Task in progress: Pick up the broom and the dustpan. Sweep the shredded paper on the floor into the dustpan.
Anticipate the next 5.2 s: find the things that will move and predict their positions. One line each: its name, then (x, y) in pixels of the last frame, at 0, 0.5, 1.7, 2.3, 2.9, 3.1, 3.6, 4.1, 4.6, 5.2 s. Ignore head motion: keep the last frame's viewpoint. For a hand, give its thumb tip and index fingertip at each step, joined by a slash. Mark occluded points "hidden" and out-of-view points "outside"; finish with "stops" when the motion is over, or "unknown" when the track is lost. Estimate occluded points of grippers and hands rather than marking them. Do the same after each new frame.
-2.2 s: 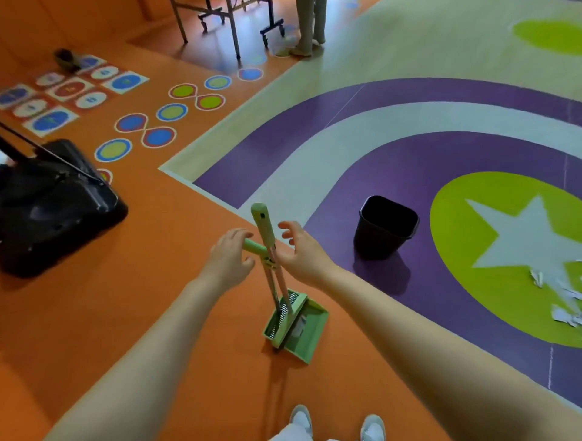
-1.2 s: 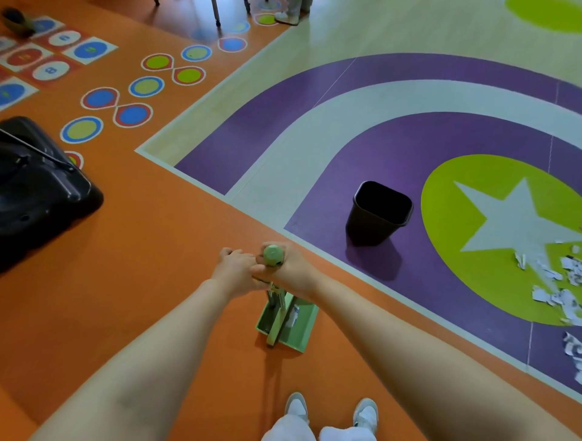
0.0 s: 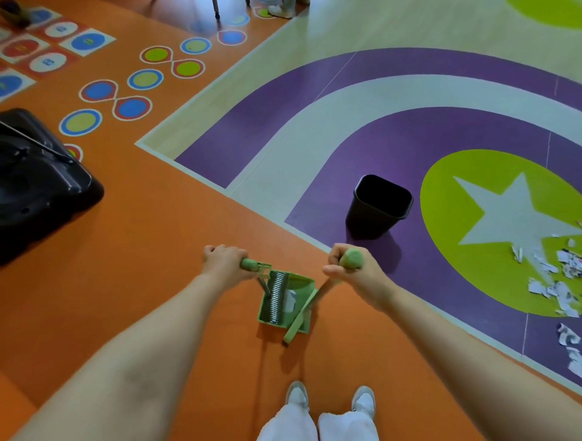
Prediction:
green broom: (316, 297) (360, 319) outside outside outside outside outside outside outside outside
green long-handled dustpan: (284, 300) (286, 309) (468, 324) (544, 329) (551, 313) (546, 306) (535, 311) stops
left hand: (260, 271)/(243, 271) (281, 283)/(267, 279) (579, 323)/(549, 320) outside outside outside outside outside outside outside
right hand: (324, 270)/(338, 271) (351, 287)/(366, 289) outside outside outside outside outside outside outside outside

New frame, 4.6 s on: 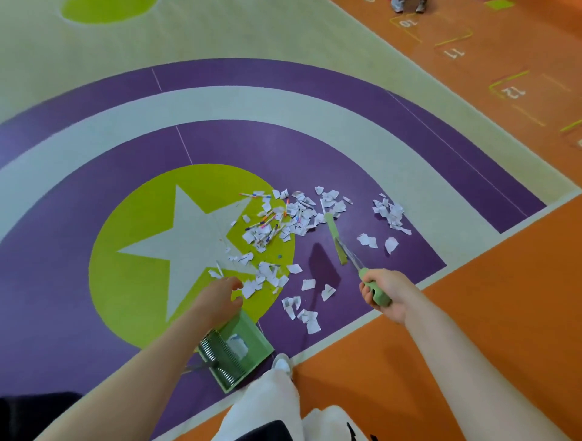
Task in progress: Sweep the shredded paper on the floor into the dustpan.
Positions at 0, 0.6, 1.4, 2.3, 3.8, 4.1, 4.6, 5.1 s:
green broom: (350, 256) (279, 259) (204, 273) (235, 272) (326, 238) (327, 268) (366, 267) (388, 326)
green long-handled dustpan: (232, 350) (231, 351) (221, 341) (211, 338) (232, 329) (237, 345) (264, 362) (280, 392)
pile of shredded white paper: (291, 223) (291, 223) (257, 223) (253, 225) (324, 202) (326, 210) (341, 226) (369, 251)
left hand: (240, 295)/(241, 284) (161, 376)/(138, 353) (127, 343)/(113, 345) (134, 344)/(131, 339) (221, 324)/(211, 331) (237, 347)/(229, 351) (269, 403)/(260, 409) outside
right hand: (363, 282)/(359, 280) (294, 280)/(289, 278) (244, 282)/(235, 276) (274, 280)/(271, 281) (369, 243)/(359, 240) (367, 268)/(355, 266) (412, 273)/(396, 264) (441, 323)/(418, 313)

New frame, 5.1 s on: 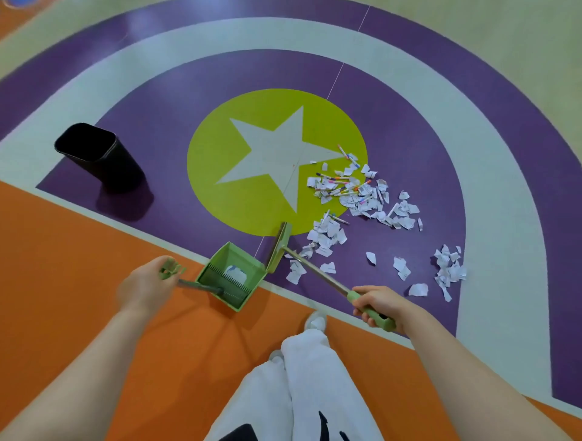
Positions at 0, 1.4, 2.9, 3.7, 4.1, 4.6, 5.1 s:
green broom: (318, 271) (483, 245) outside (517, 253) (564, 272) (514, 309) (431, 266)
green long-handled dustpan: (230, 276) (399, 252) (504, 235) (474, 236) (447, 242) (402, 253) (334, 276)
pile of shredded white paper: (358, 207) (441, 198) (465, 188) (470, 192) (463, 199) (432, 203) (394, 211)
left hand: (178, 270)/(175, 265) (362, 238)/(351, 231) (464, 216)/(455, 208) (430, 216)/(423, 208) (404, 224)/(395, 214) (354, 236)/(340, 226) (287, 263)/(286, 253)
right hand: (357, 305)/(352, 290) (535, 294)/(525, 283) outside (536, 286)/(526, 284) outside/(580, 310) (525, 342)/(523, 336) (444, 295)/(445, 294)

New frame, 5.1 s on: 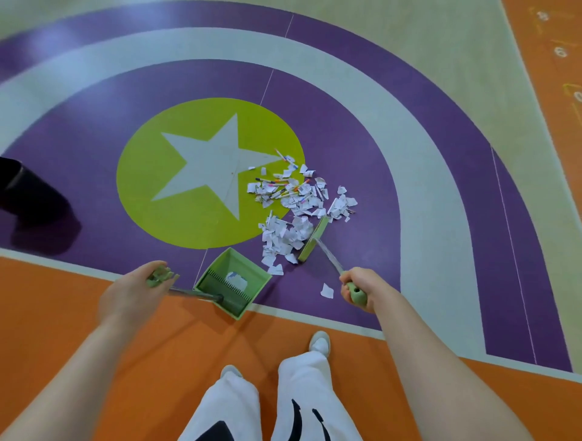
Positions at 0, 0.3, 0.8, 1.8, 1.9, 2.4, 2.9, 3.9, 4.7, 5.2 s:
green broom: (330, 257) (337, 281) (322, 312) (331, 280) (337, 277) (378, 213) (391, 171) (360, 194) (357, 137) (346, 115)
green long-handled dustpan: (231, 283) (206, 297) (207, 307) (217, 298) (220, 295) (262, 255) (307, 207) (316, 188) (282, 154) (280, 129)
pile of shredded white paper: (291, 209) (281, 216) (276, 216) (294, 208) (294, 208) (294, 208) (305, 196) (298, 188) (297, 196) (294, 203)
left hand: (176, 278)/(175, 268) (161, 289)/(156, 284) (155, 302)/(155, 296) (179, 282)/(174, 272) (183, 280)/(178, 269) (220, 244)/(213, 236) (264, 206)/(257, 198) (275, 178)/(266, 171) (239, 140)/(234, 133) (241, 128)/(234, 122)
right hand: (344, 283)/(343, 281) (348, 314)/(346, 314) (322, 334)/(319, 329) (335, 310)/(333, 306) (340, 307)/(337, 303) (386, 232)/(381, 229) (399, 189)/(395, 191) (379, 216)/(375, 217) (376, 154)/(374, 153) (359, 127)/(358, 129)

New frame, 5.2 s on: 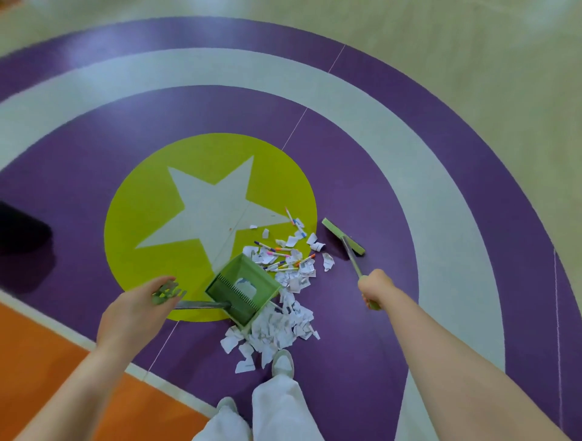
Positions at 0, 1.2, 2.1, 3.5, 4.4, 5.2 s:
green broom: (353, 260) (332, 249) (294, 236) (238, 229) (278, 228) (287, 267)
green long-handled dustpan: (242, 290) (230, 290) (200, 284) (181, 284) (185, 288) (183, 303)
pile of shredded white paper: (285, 296) (281, 298) (275, 299) (268, 305) (270, 301) (272, 306)
left hand: (178, 294)/(174, 279) (167, 295)/(162, 278) (141, 301)/(135, 288) (137, 302)/(131, 295) (146, 301)/(138, 293) (150, 316)/(139, 307)
right hand: (366, 285)/(365, 286) (360, 275)/(356, 277) (324, 249)/(323, 253) (268, 245)/(262, 250) (305, 251)/(300, 256) (317, 298)/(308, 299)

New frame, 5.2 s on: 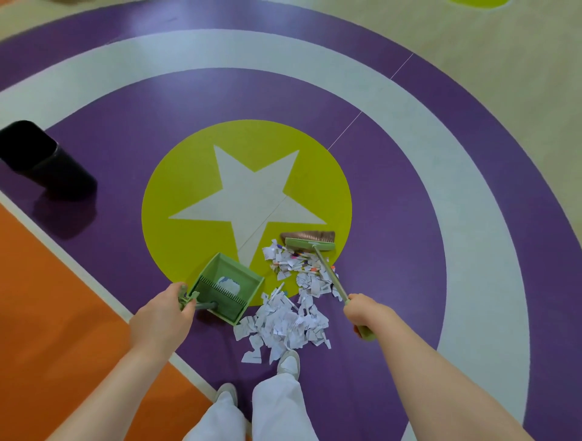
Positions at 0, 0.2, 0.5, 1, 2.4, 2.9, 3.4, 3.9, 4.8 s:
green broom: (331, 274) (330, 294) (327, 330) (319, 360) (323, 352) (382, 383) outside outside outside
green long-handled dustpan: (225, 288) (221, 297) (205, 310) (182, 319) (194, 322) (213, 352) (200, 374) (134, 430) outside
pile of shredded white paper: (291, 305) (287, 317) (279, 331) (254, 354) (259, 359) (279, 372) (274, 392) outside outside
left hand: (192, 295)/(183, 283) (188, 305)/(180, 291) (159, 317)/(151, 309) (121, 327)/(115, 320) (156, 344)/(154, 322) (169, 414)/(170, 382) outside/(152, 418) outside outside
right hand: (359, 313)/(347, 312) (358, 336)/(348, 336) (360, 378)/(346, 375) (348, 413)/(340, 395) (351, 416)/(361, 399) outside outside outside outside

